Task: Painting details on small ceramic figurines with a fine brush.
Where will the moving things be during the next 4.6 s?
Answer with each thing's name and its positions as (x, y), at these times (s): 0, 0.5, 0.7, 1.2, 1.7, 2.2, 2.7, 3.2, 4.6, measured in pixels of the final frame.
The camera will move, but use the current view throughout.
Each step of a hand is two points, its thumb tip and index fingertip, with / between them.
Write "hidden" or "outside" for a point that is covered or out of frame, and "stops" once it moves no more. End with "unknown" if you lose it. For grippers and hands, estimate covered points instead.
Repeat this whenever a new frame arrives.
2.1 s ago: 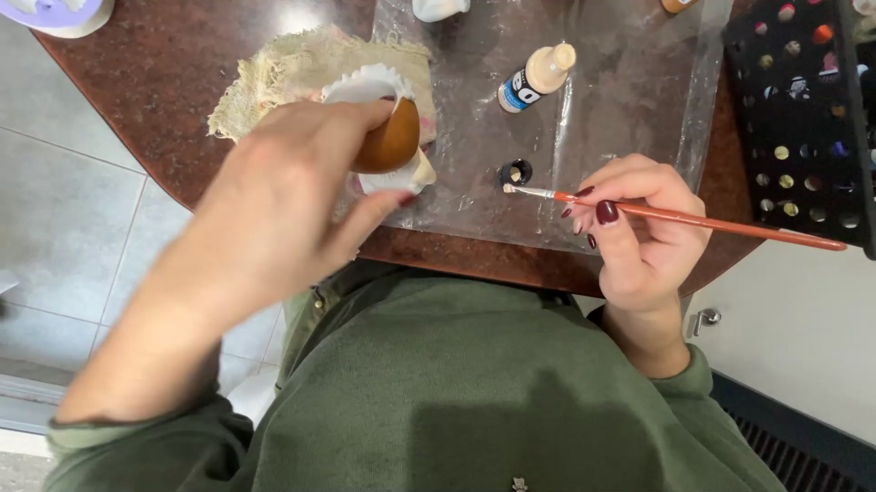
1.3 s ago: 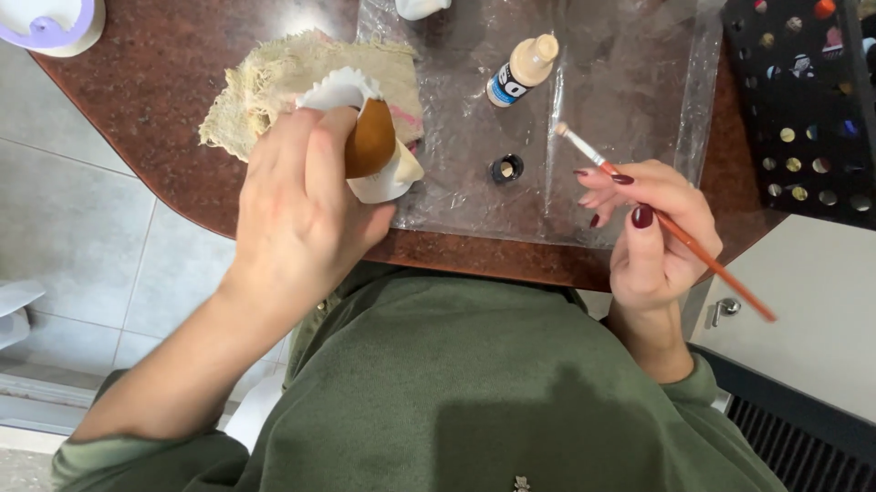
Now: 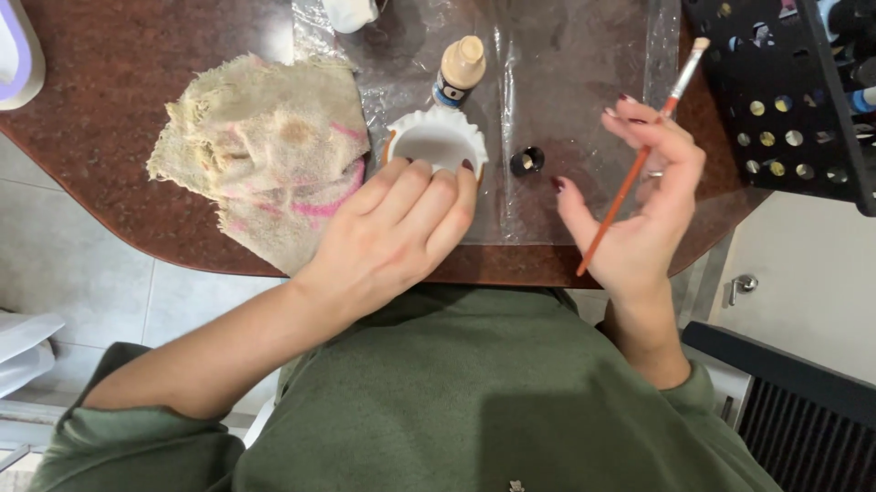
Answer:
white and ochre ceramic figurine pot: (435, 153) (447, 180) (446, 191) (449, 195) (449, 195) (448, 214) (385, 184) (379, 160) (381, 162)
orange-handled paintbrush: (642, 157) (641, 170) (644, 168) (651, 169) (650, 168) (650, 181) (653, 181) (647, 182) (516, 274)
beige rag with pink stains: (268, 153) (268, 153) (268, 153) (273, 129) (192, 65) stops
left hand: (435, 213)/(463, 168) (457, 254)/(471, 192) (441, 278)/(459, 211) (231, 172)/(232, 156) (350, 187)/(369, 156) (424, 182)/(450, 165) (352, 147)/(349, 148) (455, 277)/(384, 222) (371, 160)/(366, 154)
right hand: (556, 185)/(630, 136) (572, 184)/(637, 147) (578, 182)/(639, 145) (591, 174)/(645, 144) (597, 169)/(644, 143) (598, 177)/(644, 153) (601, 176)/(648, 153) (598, 174)/(641, 154) (477, 242)/(470, 233)

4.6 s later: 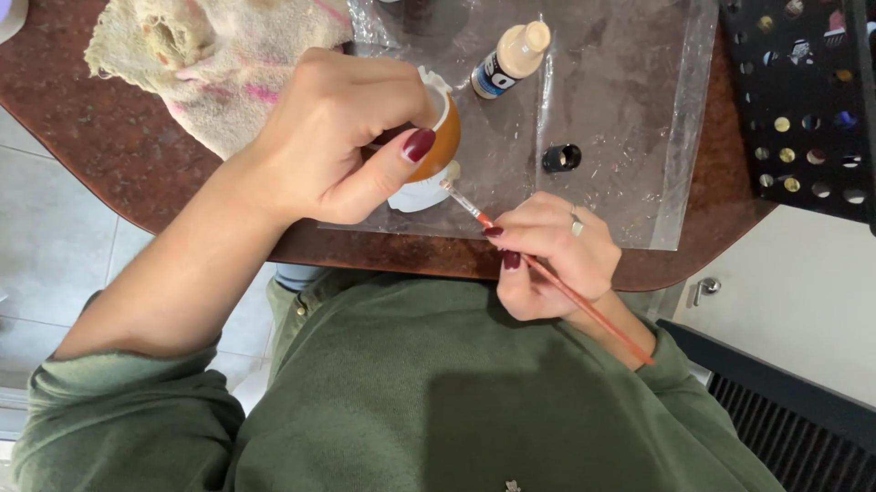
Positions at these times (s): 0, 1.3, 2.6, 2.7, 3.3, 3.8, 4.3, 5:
orange-handled paintbrush: (550, 275) (529, 274) (564, 248) (567, 246) (539, 270) (535, 280) (520, 282) (539, 280)
left hand: (425, 141)/(411, 133) (429, 138)/(408, 139) (433, 157)/(397, 154) (433, 153)/(397, 154) (434, 148)/(402, 149) (434, 149)/(405, 150) (432, 153)/(411, 152) (442, 160)/(410, 152)
right hand: (511, 237)/(507, 228) (492, 239)/(487, 229) (519, 219)/(508, 214) (520, 219)/(511, 213) (499, 240)/(495, 230) (497, 242)/(492, 233) (486, 247)/(481, 239) (496, 247)/(494, 237)

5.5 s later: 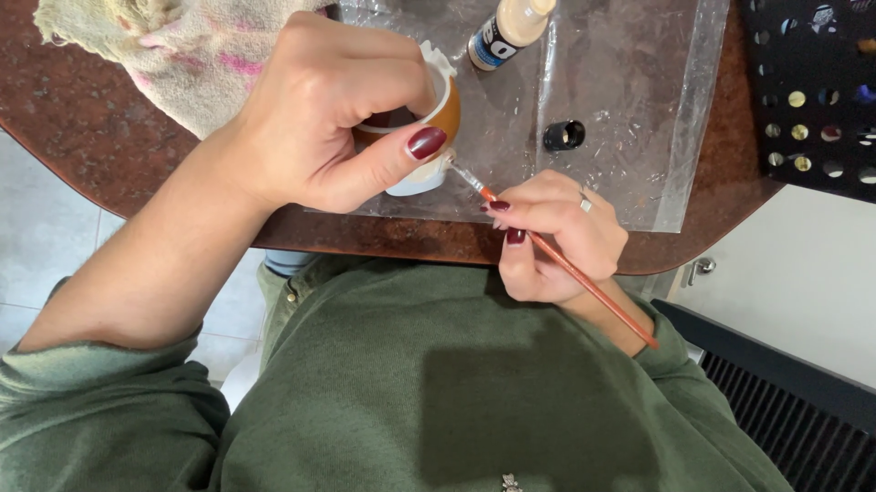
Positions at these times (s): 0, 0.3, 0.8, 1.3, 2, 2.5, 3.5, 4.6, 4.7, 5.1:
white and ochre ceramic figurine pot: (423, 119) (421, 119) (423, 120) (426, 120) (421, 117) (417, 118) (424, 140) (435, 159) stops
orange-handled paintbrush: (552, 253) (554, 259) (549, 264) (544, 268) (565, 241) (561, 244) (603, 221) (594, 225) (591, 233) (594, 224)
left hand: (437, 139)/(412, 125) (436, 139)/(410, 125) (437, 135)/(412, 125) (437, 139)/(411, 125) (421, 109)/(389, 123) (421, 112)/(387, 122) (422, 202)/(386, 173) (431, 260)/(394, 201) stops
right hand: (511, 214)/(511, 205) (514, 226)/(512, 217) (509, 230)/(511, 218) (508, 231)/(508, 217) (520, 210)/(530, 205) (512, 207)/(524, 208) (536, 200)/(535, 193) (524, 206)/(518, 196) (520, 216)/(514, 207) (524, 206)/(516, 198)

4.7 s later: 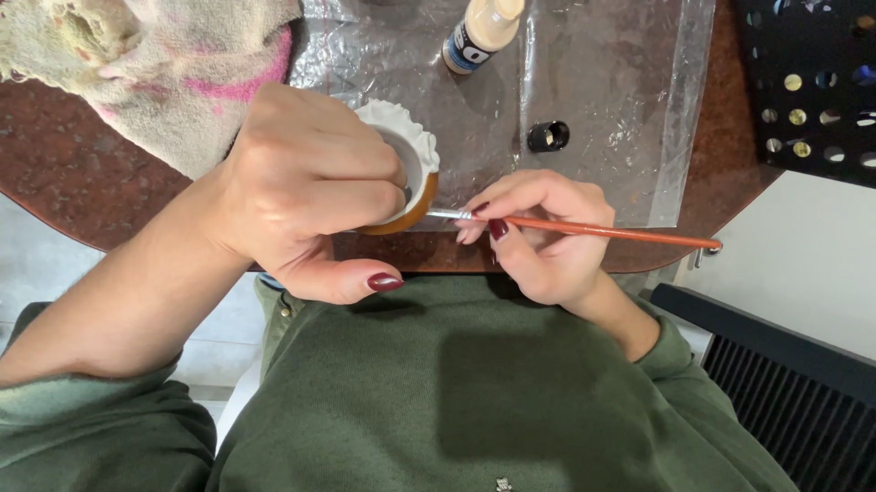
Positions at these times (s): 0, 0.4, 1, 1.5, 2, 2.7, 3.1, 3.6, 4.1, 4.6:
white and ochre ceramic figurine pot: (398, 167) (398, 164) (408, 160) (421, 177) (446, 171) (392, 151) (379, 153) (381, 151) (377, 151) (389, 148)
orange-handled paintbrush: (572, 228) (575, 219) (682, 210) (716, 149) (748, 151) (561, 255) (522, 260) (523, 257) (757, 145) (675, 144)
left hand: (400, 270)/(363, 211) (400, 267)/(359, 210) (458, 262)/(389, 220) (489, 239)/(451, 239) (461, 286)/(423, 255) (349, 147)/(370, 136) (326, 155)/(351, 142) (327, 151)/(348, 138) (319, 156)/(346, 146) (330, 160)/(353, 147)
right hand: (499, 215)/(493, 207) (503, 205)/(494, 197) (631, 175)/(634, 167) (614, 138)/(611, 132) (647, 135)/(640, 136) (502, 214)/(495, 206) (471, 215)/(463, 208) (472, 213)/(466, 203) (709, 140)/(684, 129) (586, 125)/(578, 127)

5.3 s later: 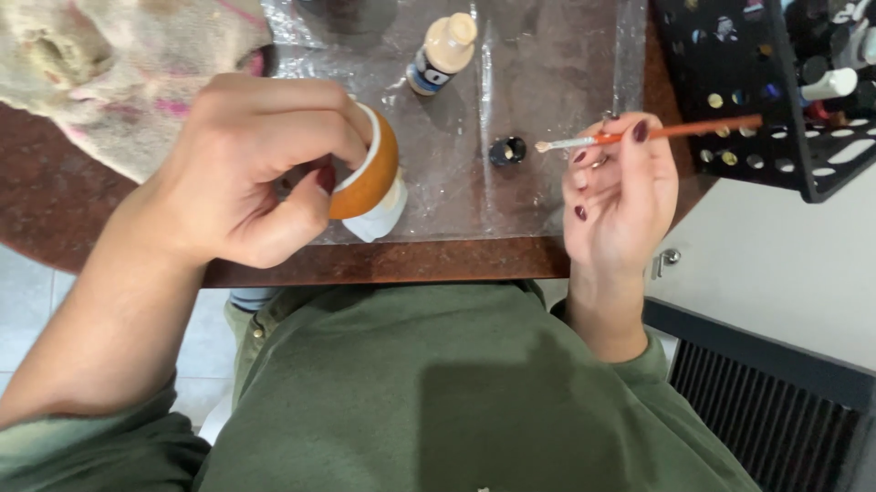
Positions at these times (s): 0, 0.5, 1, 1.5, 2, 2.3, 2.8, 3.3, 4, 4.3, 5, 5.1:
orange-handled paintbrush: (649, 134) (522, 266) (511, 267) (515, 263) (514, 265) (515, 262) (520, 258) (522, 259) (522, 258) (519, 266) (516, 268) (525, 272)
right hand: (646, 131)/(616, 137) (458, 232)/(463, 221) (444, 237)/(443, 223) (448, 233)/(447, 222) (448, 235)/(445, 222) (449, 230)/(446, 220) (452, 221)/(451, 213) (454, 225)/(456, 216) (455, 223)/(455, 215) (451, 231)/(451, 224) stops

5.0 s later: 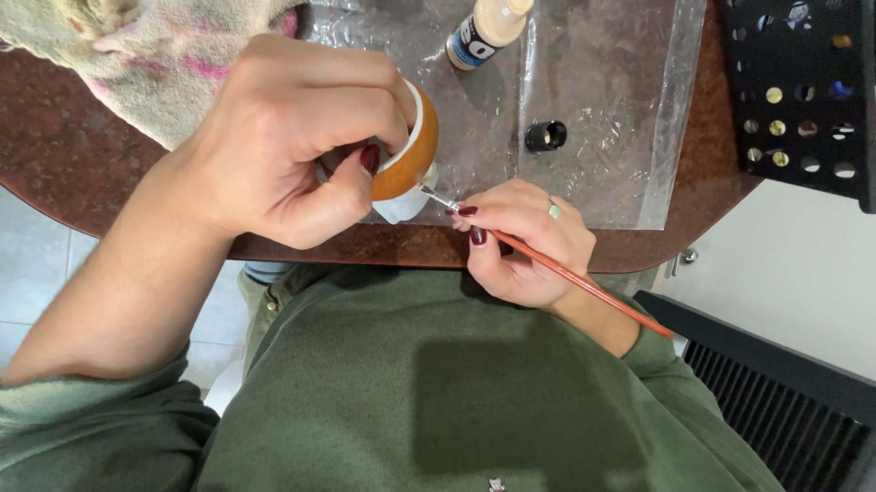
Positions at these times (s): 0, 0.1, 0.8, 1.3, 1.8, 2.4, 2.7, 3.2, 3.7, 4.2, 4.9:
white and ochre ceramic figurine pot: (402, 152) (401, 154) (403, 152) (406, 152) (407, 151) (404, 153) (404, 153) (404, 155) (428, 155) (421, 145) (420, 95)
orange-handled paintbrush: (546, 261) (554, 266) (548, 263) (555, 186) (536, 270) (542, 264) (550, 255) (550, 258) (724, 208) (669, 145) (733, 110)
left hand: (359, 158)/(369, 148) (357, 158)/(367, 148) (357, 160)/(367, 150) (361, 160)/(371, 150) (362, 162)/(367, 148) (359, 160)/(368, 146) (360, 162)/(373, 148) (360, 164)/(369, 150) (417, 250)/(405, 227) (460, 237)/(427, 223) (465, 181)/(426, 176)
right hand: (476, 219)/(478, 211) (479, 221)/(482, 215) (484, 219)/(483, 211) (507, 182)/(493, 180) (486, 221)/(491, 211) (484, 236)/(482, 223) (494, 217)/(497, 205) (485, 228)/(483, 217) (670, 176)/(669, 161) (587, 127)/(587, 130) (681, 112)/(658, 124)

